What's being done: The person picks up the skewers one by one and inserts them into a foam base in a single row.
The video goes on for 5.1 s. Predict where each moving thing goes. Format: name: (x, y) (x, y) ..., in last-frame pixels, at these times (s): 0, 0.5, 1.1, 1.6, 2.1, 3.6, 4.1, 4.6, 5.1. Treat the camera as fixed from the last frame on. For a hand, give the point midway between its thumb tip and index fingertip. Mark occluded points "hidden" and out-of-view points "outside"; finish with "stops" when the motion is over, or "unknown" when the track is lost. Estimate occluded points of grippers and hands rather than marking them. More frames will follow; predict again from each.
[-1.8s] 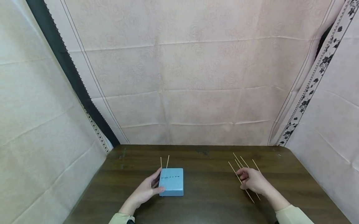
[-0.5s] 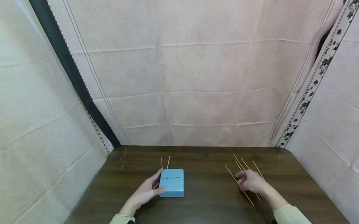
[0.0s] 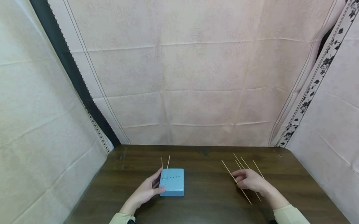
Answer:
thin wooden skewer: (237, 182) (232, 177) (227, 171) (221, 170) (213, 169) (188, 162) (183, 160) (179, 160) (177, 161)
right hand: (235, 180) (229, 174) (224, 170) (218, 170) (211, 168) (186, 160) (180, 160) (175, 160) (173, 161)

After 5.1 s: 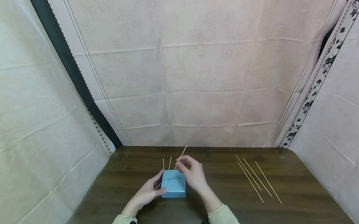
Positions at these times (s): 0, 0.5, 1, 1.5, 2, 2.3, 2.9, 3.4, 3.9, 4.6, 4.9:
thin wooden skewer: (178, 162) (176, 164) (175, 164) stops
right hand: (175, 163) (173, 165) (172, 166) (171, 168) stops

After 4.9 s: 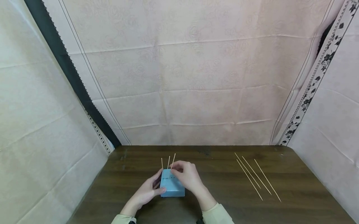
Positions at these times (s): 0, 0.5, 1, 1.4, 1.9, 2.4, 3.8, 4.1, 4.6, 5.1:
right hand: (169, 169) (174, 166) (181, 166) (188, 169) (201, 177) (218, 178) (246, 180) (245, 181) (243, 181) (242, 180)

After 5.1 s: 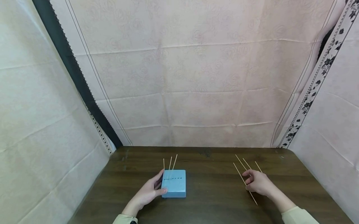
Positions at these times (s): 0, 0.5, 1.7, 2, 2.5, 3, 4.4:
thin wooden skewer: (245, 184) (246, 185) (247, 185) (247, 184) (245, 178) (238, 174) (211, 165)
right hand: (243, 182) (244, 182) (246, 183) (245, 182) (242, 179) (233, 172) (209, 164)

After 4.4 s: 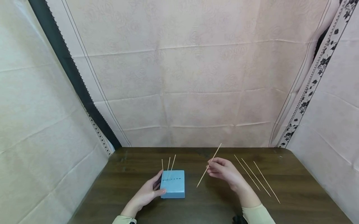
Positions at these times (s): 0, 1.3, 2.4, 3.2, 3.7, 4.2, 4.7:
thin wooden skewer: (209, 165) (187, 161) (182, 162) (180, 163) (179, 163) stops
right hand: (207, 164) (185, 159) (179, 162) (177, 164) (176, 164) stops

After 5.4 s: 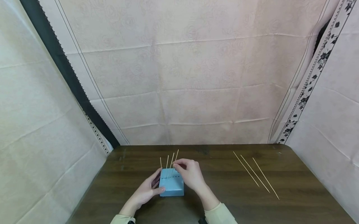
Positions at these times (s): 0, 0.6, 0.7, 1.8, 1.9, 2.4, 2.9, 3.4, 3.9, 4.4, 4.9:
right hand: (172, 165) (171, 167) (171, 167) (171, 167) (171, 167) (171, 166) (171, 166) (172, 165) (175, 163) (183, 160) (205, 160)

